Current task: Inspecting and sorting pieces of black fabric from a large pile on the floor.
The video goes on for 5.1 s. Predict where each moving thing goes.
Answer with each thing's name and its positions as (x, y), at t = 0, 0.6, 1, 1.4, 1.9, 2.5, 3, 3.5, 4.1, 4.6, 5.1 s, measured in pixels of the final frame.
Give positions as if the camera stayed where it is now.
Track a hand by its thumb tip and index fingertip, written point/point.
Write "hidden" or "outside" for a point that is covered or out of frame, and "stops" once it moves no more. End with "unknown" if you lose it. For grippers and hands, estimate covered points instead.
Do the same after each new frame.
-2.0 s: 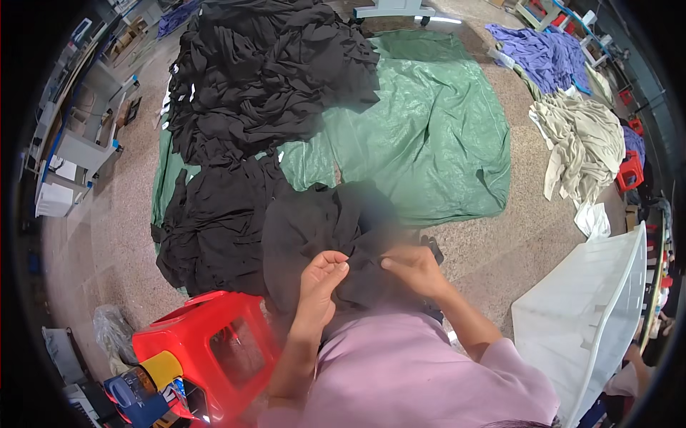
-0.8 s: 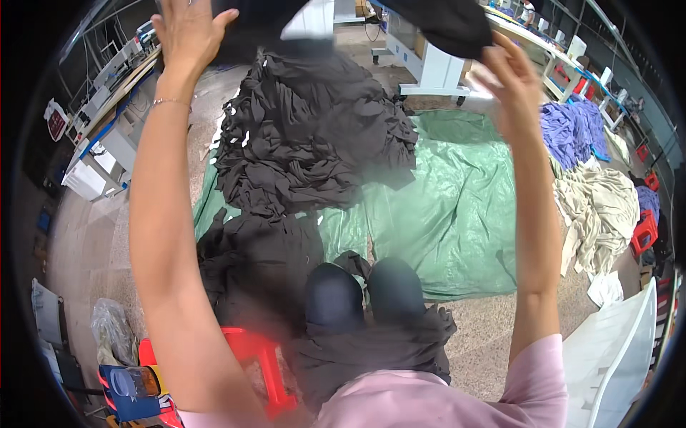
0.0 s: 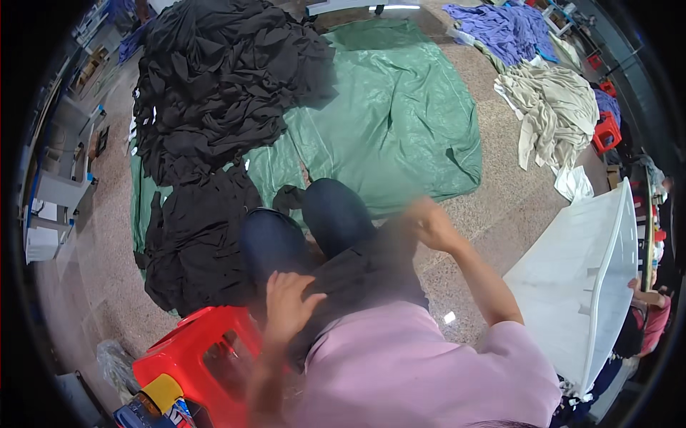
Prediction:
black garment: (359, 276) (322, 243) (307, 245) (317, 225) (300, 217) (305, 210) (303, 211) (303, 215) (301, 222) (296, 230) (293, 226)
left hand: (320, 292)/(309, 279) (243, 303)/(239, 282) (221, 231)/(207, 215) (307, 239)/(306, 238) (332, 210)/(331, 214) (309, 205)/(314, 204) (328, 235)/(326, 236) (333, 247)/(335, 250) (336, 262)/(334, 262) (317, 258)/(327, 264) (308, 242)/(326, 239)
right hand: (412, 229)/(407, 221) (396, 133)/(391, 120) (402, 140)/(401, 128) (378, 219)/(362, 196) (338, 178)/(329, 174) (342, 224)/(346, 213) (347, 246)/(346, 236) (349, 255)/(344, 245) (345, 253)/(344, 251) (350, 257)/(345, 250) (338, 277)/(331, 267)

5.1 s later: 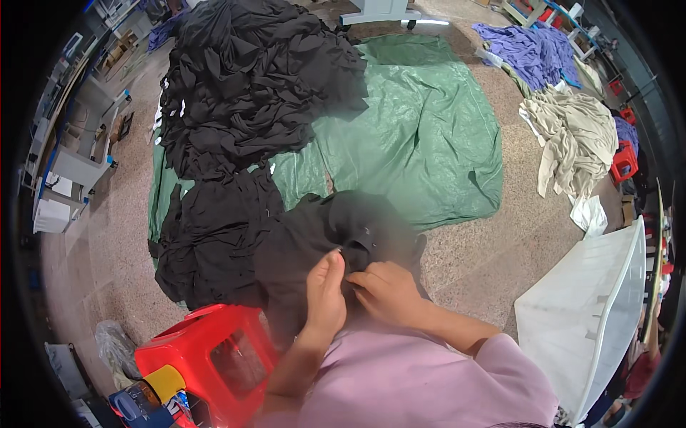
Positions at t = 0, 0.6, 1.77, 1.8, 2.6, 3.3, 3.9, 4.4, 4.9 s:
black garment: (327, 241) (330, 243) (322, 246) (322, 247) (320, 249) (316, 253) (315, 256) (319, 256) (323, 253)
left hand: (334, 255)/(351, 253) (345, 272)/(353, 273) (348, 274)/(352, 278) (349, 274)/(352, 279) (354, 290)/(347, 286) (353, 290)/(349, 287) (338, 285)/(342, 292) (344, 279)/(358, 301) (355, 279)/(362, 290)
right hand: (358, 291)/(353, 280) (357, 298)/(353, 291) (363, 286)/(362, 274) (362, 286)/(362, 275) (365, 286)/(363, 280) (356, 274)/(361, 277) (353, 286)/(355, 285) (356, 314)/(349, 305) (366, 312)/(353, 304)

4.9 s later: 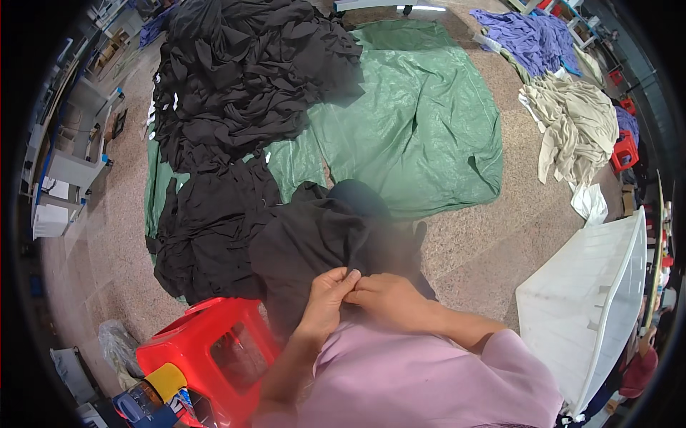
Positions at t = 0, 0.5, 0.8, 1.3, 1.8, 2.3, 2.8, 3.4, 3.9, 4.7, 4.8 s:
black garment: (319, 244) (320, 243) (320, 242) (318, 244) (315, 247) (312, 251) (311, 251) (471, 308) hidden hidden hidden
left hand: (353, 270)/(361, 281) (354, 274)/(357, 273) (355, 267)/(356, 269) (351, 269)/(350, 267) (348, 277)/(350, 281) (359, 287)/(352, 288) (346, 280)/(355, 281) (338, 327)/(340, 297) unknown
right hand: (364, 303)/(351, 296) (370, 275)/(372, 269) (369, 279)/(370, 270) (368, 282)/(367, 277) (362, 282)/(361, 273) (367, 284)/(365, 277) (357, 281)/(358, 280) (599, 256)/(590, 267) outside (424, 237)/(427, 229) (425, 234)/(429, 226)

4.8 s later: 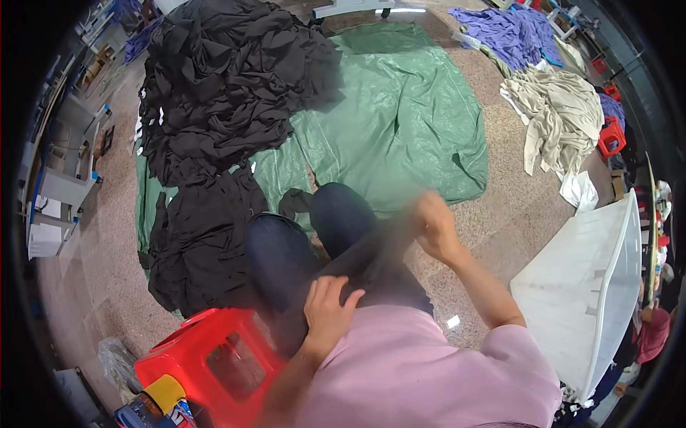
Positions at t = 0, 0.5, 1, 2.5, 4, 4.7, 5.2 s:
black garment: (364, 267) (360, 268) (342, 261) (342, 276) hidden hidden hidden
left hand: (362, 294)/(347, 281) (354, 271)/(349, 270) (332, 264)/(334, 263) (338, 279)/(346, 277) (336, 245)/(337, 245) (281, 187)/(280, 188) (340, 266)/(336, 266)
right hand: (411, 231)/(414, 222) (376, 236)/(369, 233) (347, 294)/(350, 282) (350, 275)/(349, 277) (359, 248)/(359, 240) (335, 253)/(330, 243) (352, 268)/(350, 264)

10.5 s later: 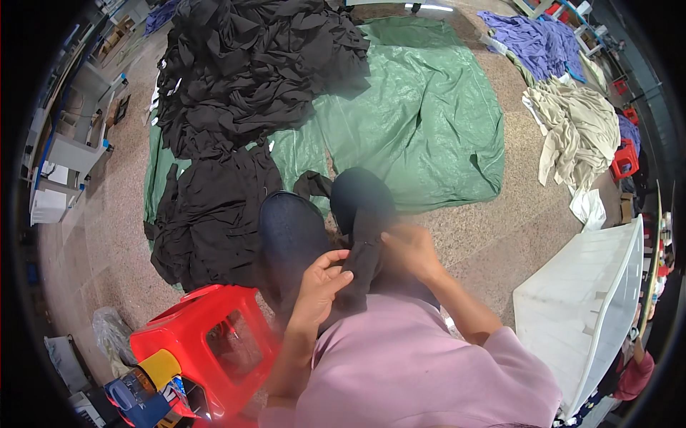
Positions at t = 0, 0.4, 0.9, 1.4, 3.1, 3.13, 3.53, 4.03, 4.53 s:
black garment: (362, 267) (362, 267) (450, 259) hidden hidden hidden hidden hidden hidden
bundle of black garments: (214, 214) (214, 214) (214, 214) (214, 214) (223, 218) (223, 219) (226, 223) (212, 230) (297, 310)
left hand: (351, 272)/(349, 253) (350, 268)/(329, 240) (327, 329)/(328, 296) (120, 77)/(94, 63) (255, 258)/(218, 246) (252, 259)/(214, 247) (235, 268)/(210, 261) (189, 256)/(180, 245) (349, 361)/(244, 338)
right hand: (384, 234)/(385, 240) (409, 228)/(409, 227) (595, 160)/(597, 151) (348, 84)/(338, 35) (393, 245)/(387, 228) (392, 245)/(386, 228) (388, 240)/(381, 222) (298, 226)/(291, 193) (268, 282)/(230, 265)

